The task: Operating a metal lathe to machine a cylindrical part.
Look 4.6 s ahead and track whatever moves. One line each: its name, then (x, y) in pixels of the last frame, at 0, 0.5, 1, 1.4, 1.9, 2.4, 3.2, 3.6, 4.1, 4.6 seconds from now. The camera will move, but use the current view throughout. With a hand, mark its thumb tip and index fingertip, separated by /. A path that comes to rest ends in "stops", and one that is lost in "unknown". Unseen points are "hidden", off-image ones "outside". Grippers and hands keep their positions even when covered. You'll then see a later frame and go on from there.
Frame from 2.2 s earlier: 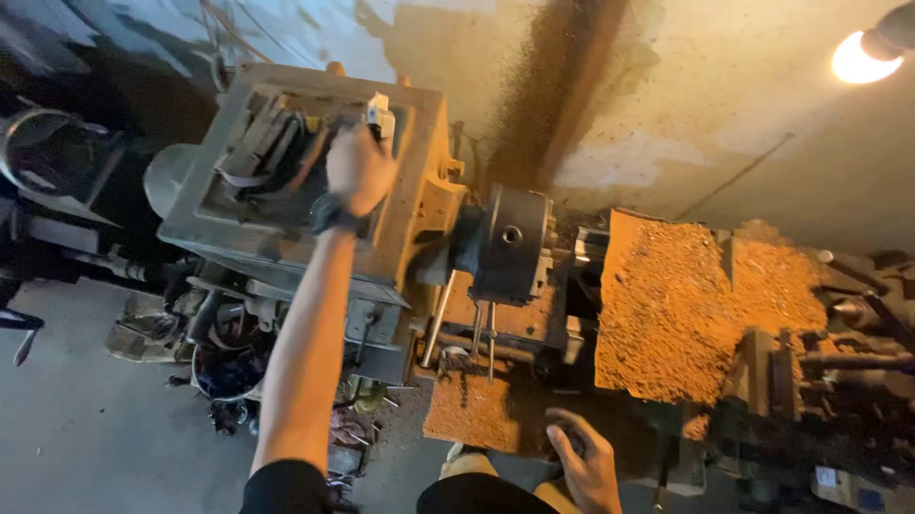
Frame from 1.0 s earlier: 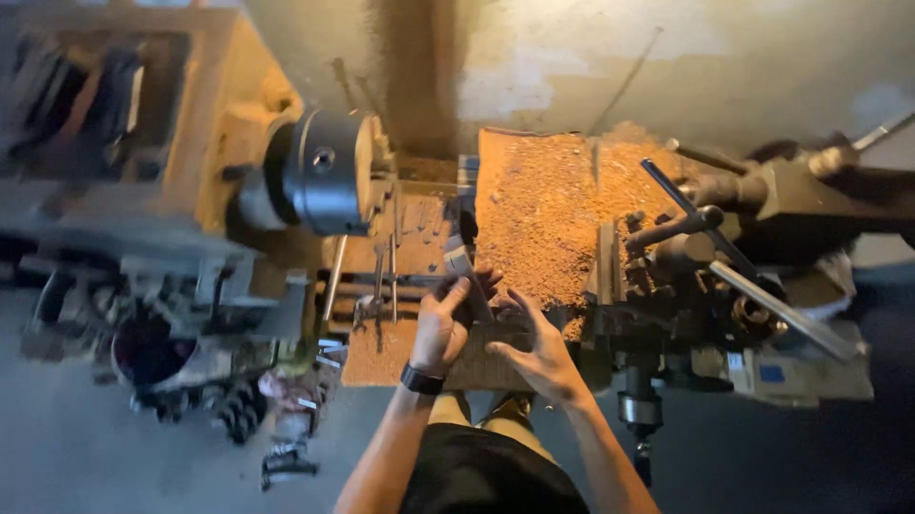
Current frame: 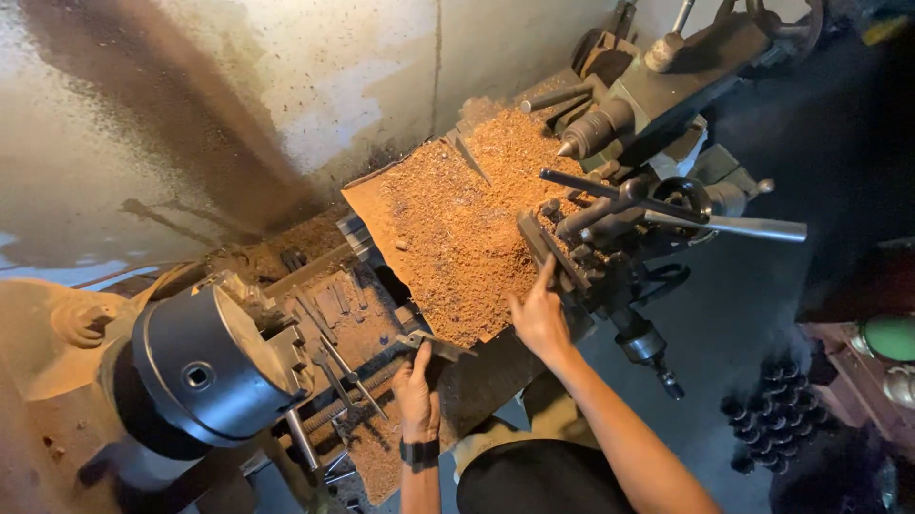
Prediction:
lathe cutting tool: (436, 344) (458, 327) (544, 241) (552, 246) (546, 241) (553, 243) (545, 244) (547, 242) (548, 243) (537, 235)
tool post T-wrench: (618, 200) (618, 200) (618, 200) (618, 200) (632, 202) (633, 204) (688, 210) (630, 204) (605, 197) (599, 196)
left hand: (424, 349)/(427, 355) (444, 325)/(446, 320) (525, 228)/(521, 221) (537, 230)/(525, 221) (527, 219)/(538, 226) (535, 224)/(549, 217) (529, 227)/(543, 220) (530, 223)/(544, 217) (530, 226)/(541, 221) (529, 227)/(545, 231)
right hand: (514, 295)/(557, 257) (499, 290)/(521, 246) (563, 356)/(556, 338) (559, 356)/(550, 342) (663, 225)/(661, 206) (612, 282)/(634, 191) (740, 222)/(724, 200) (613, 228)/(616, 206) (606, 207)/(583, 209) (537, 228)/(530, 208)

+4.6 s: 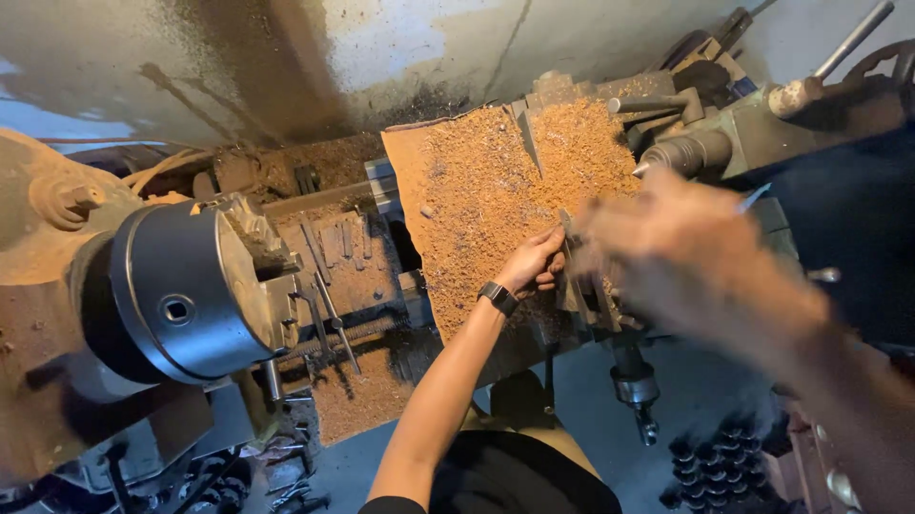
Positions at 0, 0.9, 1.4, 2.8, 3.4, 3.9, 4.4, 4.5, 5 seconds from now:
lathe cutting tool: (569, 240) (570, 254) (565, 265) stops
tool post T-wrench: (659, 223) (634, 214) (615, 206) (590, 177) (308, 388) hidden hidden hidden hidden
long T-handle chuck key: (337, 324) (337, 324) (337, 324) (337, 324) (337, 324) (337, 324) (343, 361) (344, 370) outside
left hand: (559, 226)/(574, 235) (547, 221)/(554, 230) (481, 288)/(497, 276) (682, 215)/(664, 215) (319, 411)/(311, 410) (312, 344)/(304, 342) (387, 341)/(381, 351) (364, 350)/(366, 359) outside
right hand: (592, 247)/(588, 220) (659, 253)/(683, 184) (681, 228)/(657, 221) (676, 415)/(669, 389) (490, 475)/(476, 473) (387, 481)/(385, 469) (368, 473)/(369, 460) (377, 476)/(377, 465) (396, 430)/(391, 420)

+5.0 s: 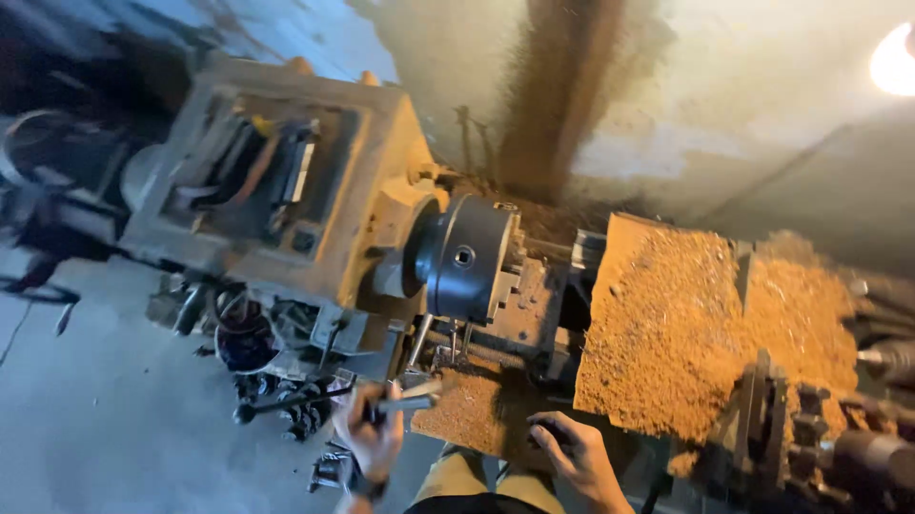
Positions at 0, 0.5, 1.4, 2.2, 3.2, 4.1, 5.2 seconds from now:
long T-handle chuck key: (393, 404) (438, 242) hidden (442, 252) (451, 232) (465, 231) (452, 239)
left hand: (396, 388)/(387, 396) (467, 209)/(446, 209) (483, 250)/(483, 215) (493, 264)/(486, 244) (488, 260)/(486, 234) (488, 244)/(479, 212) (474, 255)/(476, 240)
right hand: (537, 431)/(535, 422) (538, 416)/(534, 409) (375, 218)/(374, 220) (351, 292)/(356, 273) (445, 105)/(442, 120) (594, 148)/(557, 151) (455, 312)/(455, 286)

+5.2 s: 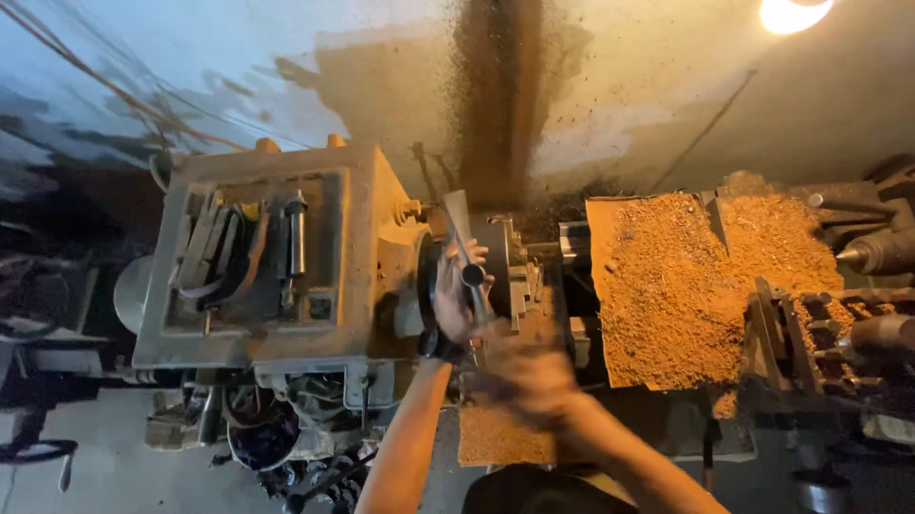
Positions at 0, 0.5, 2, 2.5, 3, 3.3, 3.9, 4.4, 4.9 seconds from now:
long T-handle chuck key: (473, 276) (448, 289) (479, 288) stops
stepped cylindrical metal shaft: hidden hidden hidden hidden hidden (532, 379) (575, 379) (538, 370) (534, 377)
small metal bushing: hidden hidden hidden hidden hidden hidden (606, 381) (565, 370) (559, 377)
left hand: (483, 283)/(480, 268) (472, 285)/(470, 262) (292, 389)/(285, 380) (457, 499)/(457, 482) outside (476, 437)/(474, 428) (556, 390)/(555, 369) (524, 386)/(498, 360) (522, 393)/(500, 360)
right hand: (480, 344)/(471, 318) (362, 402)/(356, 371) (501, 370)/(496, 367) (481, 358)/(482, 353) (495, 352)/(495, 349) (532, 369)/(532, 371) (608, 417)/(606, 369) (583, 372)/(575, 362) (581, 376)/(570, 367)

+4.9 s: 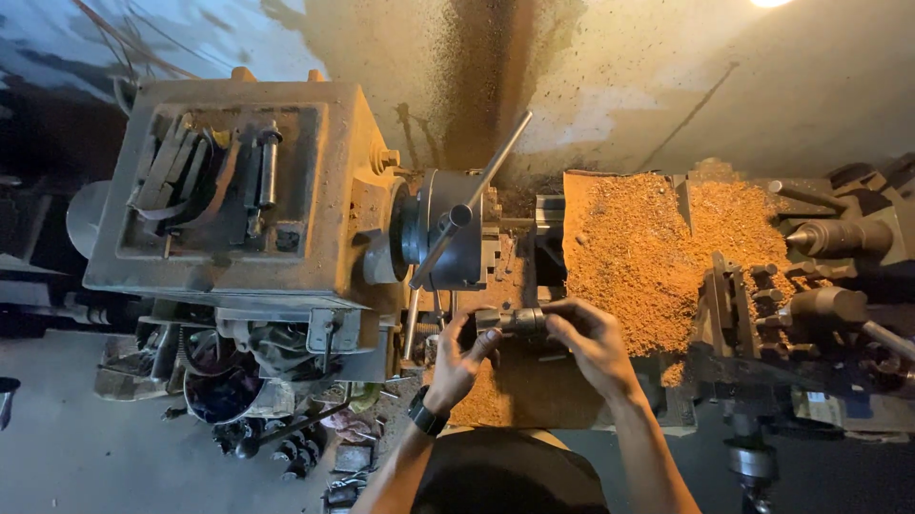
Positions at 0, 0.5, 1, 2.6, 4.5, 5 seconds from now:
small metal bushing: (530, 321) (529, 319) (528, 316) (531, 326) (179, 228) (179, 228)
right hand: (551, 320)/(541, 313) (550, 320)/(539, 311) (553, 317)/(541, 308) (547, 336)/(540, 308) (235, 223)/(261, 176) (198, 232)/(213, 183)

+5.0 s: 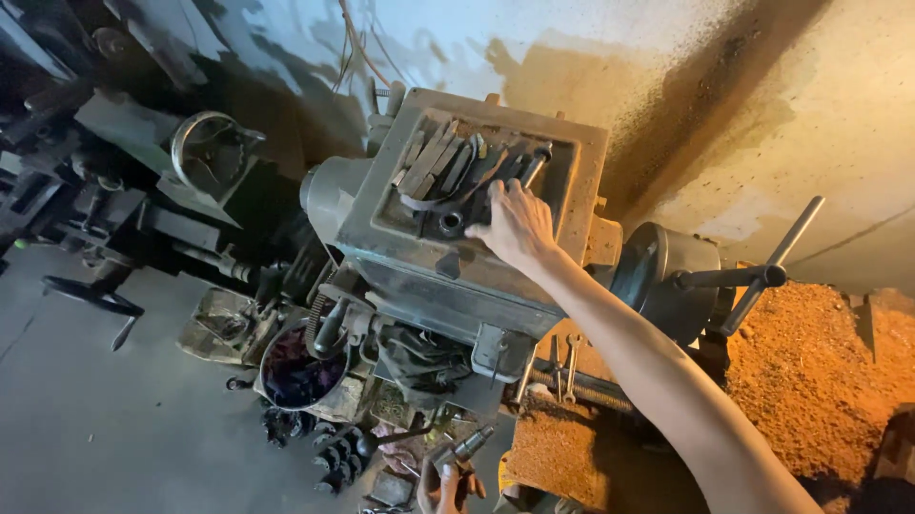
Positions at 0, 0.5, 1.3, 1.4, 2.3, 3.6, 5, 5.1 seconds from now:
long T-handle chuck key: (772, 276) (772, 276) (772, 276) (772, 276) (715, 278) (691, 271) (667, 274) (677, 278)
stepped cylindrical metal shaft: hidden hidden (535, 416) (574, 410) (694, 313) (674, 308) (750, 292) hidden
small metal bushing: hidden (481, 232) (505, 236) stops
right hand: (470, 232)/(499, 193) (480, 239)/(473, 229) (618, 306)/(613, 294) (647, 377)/(636, 366) (730, 324)/(712, 321) (701, 315)/(689, 319) (814, 266)/(785, 253) (770, 279)/(737, 258)

